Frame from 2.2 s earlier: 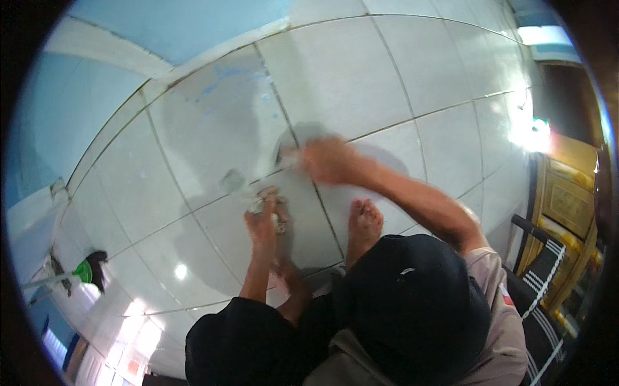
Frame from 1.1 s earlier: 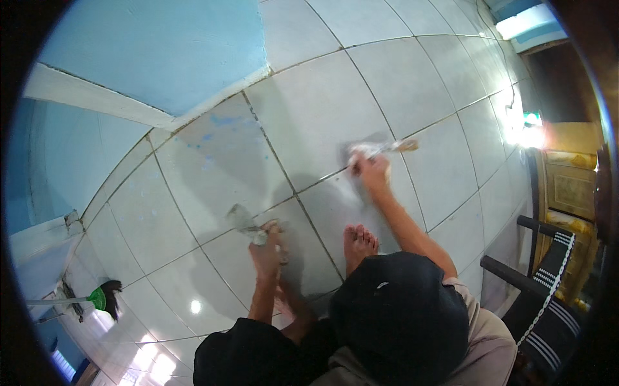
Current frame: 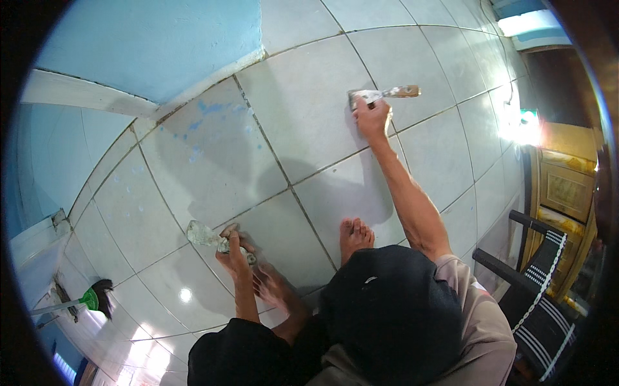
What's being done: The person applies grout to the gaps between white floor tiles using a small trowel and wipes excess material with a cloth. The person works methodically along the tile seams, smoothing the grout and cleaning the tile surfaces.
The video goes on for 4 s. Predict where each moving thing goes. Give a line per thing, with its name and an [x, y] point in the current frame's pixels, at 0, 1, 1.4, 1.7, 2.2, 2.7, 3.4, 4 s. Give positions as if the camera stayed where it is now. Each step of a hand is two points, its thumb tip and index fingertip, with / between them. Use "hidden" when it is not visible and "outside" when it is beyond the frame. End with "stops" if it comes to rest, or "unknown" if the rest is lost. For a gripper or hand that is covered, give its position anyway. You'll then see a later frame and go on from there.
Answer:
wide scraper with wooden handle: [382, 95] [355, 97] [366, 92] [347, 88] [348, 71] [315, 92] [330, 96] [311, 111]
right hand: [355, 97]/[355, 104] [326, 103]/[328, 114] [332, 102]/[337, 113] [320, 98]/[326, 110] [319, 82]/[323, 90] [294, 108]/[295, 106] [304, 115]/[308, 117] [292, 127]/[301, 131]

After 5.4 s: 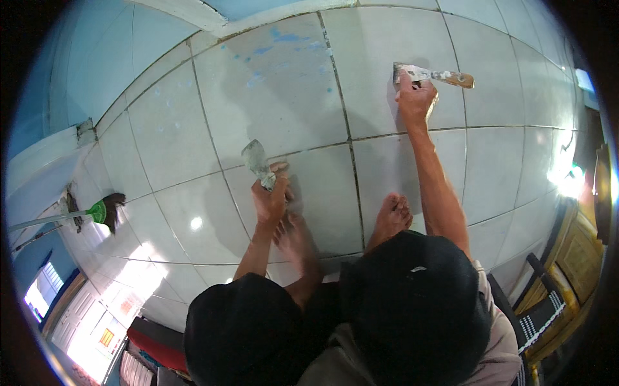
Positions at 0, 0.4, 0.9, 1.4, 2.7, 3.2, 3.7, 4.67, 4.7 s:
wide scraper with wooden handle: [431, 75] [424, 71] [433, 57] [429, 50] [435, 72] [466, 56] [404, 12] outside outside
narrow putty-coated trowel: [264, 174] [266, 174] [268, 173] [267, 174] [262, 174] [260, 174] [255, 180] [256, 188] [257, 186]
left hand: [282, 176]/[282, 167] [282, 179]/[283, 170] [286, 175]/[286, 166] [285, 175]/[286, 167] [282, 177]/[283, 168] [280, 177]/[281, 169] [273, 184]/[275, 175] [274, 189]/[275, 182] [275, 188]/[275, 181]
right hand: [397, 73]/[397, 85] [393, 68]/[392, 82] [402, 54]/[400, 66] [397, 50]/[402, 63] [408, 69]/[406, 73] [440, 48]/[441, 55] [385, 18]/[390, 26] outside outside

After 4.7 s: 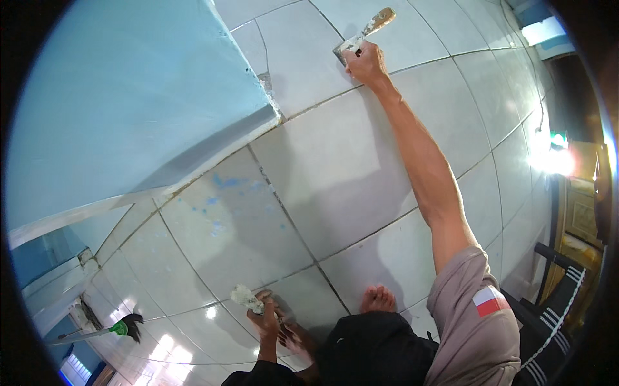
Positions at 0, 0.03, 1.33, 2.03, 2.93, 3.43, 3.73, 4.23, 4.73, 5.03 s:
wide scraper with wooden handle: [362, 36] [364, 34] [357, 31] [299, 48] [307, 41] [313, 64] [298, 70] [305, 66] [315, 60] [289, 64]
right hand: [349, 45]/[350, 51] [349, 44]/[350, 50] [344, 44]/[346, 50] [293, 71]/[300, 70] [301, 64]/[306, 64] [307, 81]/[310, 82] [293, 86]/[297, 88] [290, 86]/[297, 91] [289, 77]/[296, 84] [286, 80]/[290, 79]

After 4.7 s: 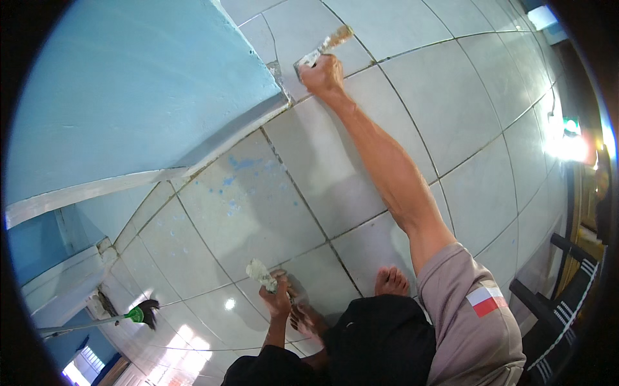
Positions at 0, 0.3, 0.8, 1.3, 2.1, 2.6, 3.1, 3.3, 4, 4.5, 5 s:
wide scraper with wooden handle: [320, 51] [297, 56] [289, 54] [299, 58] [352, 74] [346, 89] [325, 88] [320, 91] [297, 103] [290, 104] [279, 107]
narrow putty-coated trowel: [265, 279] [266, 279] [263, 281] [263, 279] [266, 271] [271, 269] [273, 269] stops
right hand: [297, 68]/[304, 75] [294, 71]/[299, 71] [289, 75]/[294, 77] [293, 77]/[303, 83] [329, 87]/[331, 96] [317, 103]/[320, 109] [307, 107]/[313, 113] [299, 110]/[306, 115] [281, 126]/[291, 134] [274, 129]/[287, 133] [268, 131]/[279, 130]

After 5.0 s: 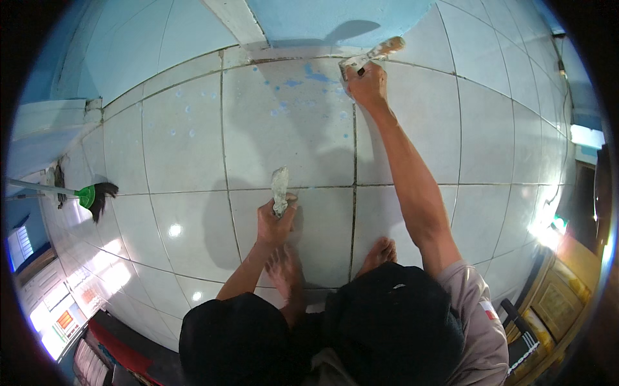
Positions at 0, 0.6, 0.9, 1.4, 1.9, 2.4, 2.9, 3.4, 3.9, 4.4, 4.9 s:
wide scraper with wooden handle: [368, 57] [364, 57] [359, 55] [366, 57] [365, 60] [364, 67] [363, 73] [368, 74] [373, 65] [376, 68] [379, 79]
right hand: [348, 68]/[353, 75] [342, 67]/[347, 78] [339, 64]/[346, 73] [346, 72]/[352, 75] [348, 76]/[358, 83] [348, 82]/[356, 90] [349, 89]/[355, 96] [352, 87]/[356, 95] [356, 83]/[361, 87] [355, 83]/[359, 90] [358, 92]/[363, 100]

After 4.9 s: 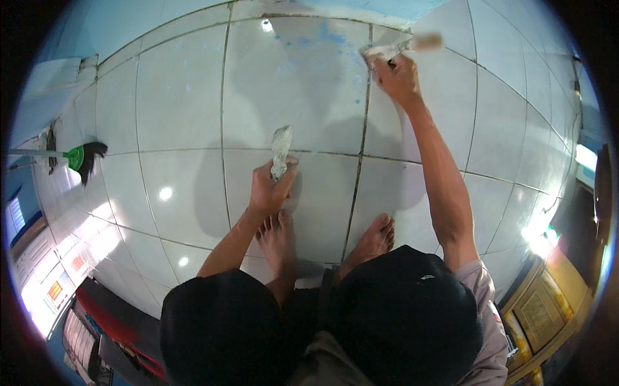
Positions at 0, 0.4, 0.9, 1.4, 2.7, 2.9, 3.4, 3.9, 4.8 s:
wide scraper with wooden handle: [398, 48] [395, 48] [393, 55] [390, 92] [381, 107] [395, 93] [375, 126] [360, 169] [359, 126]
right hand: [375, 57]/[378, 67] [371, 62]/[374, 70] [371, 67]/[373, 71] [368, 95]/[368, 98] [358, 110]/[362, 113] [370, 103]/[372, 105] [353, 126]/[355, 130] [363, 155]/[346, 138] [358, 119]/[343, 101]

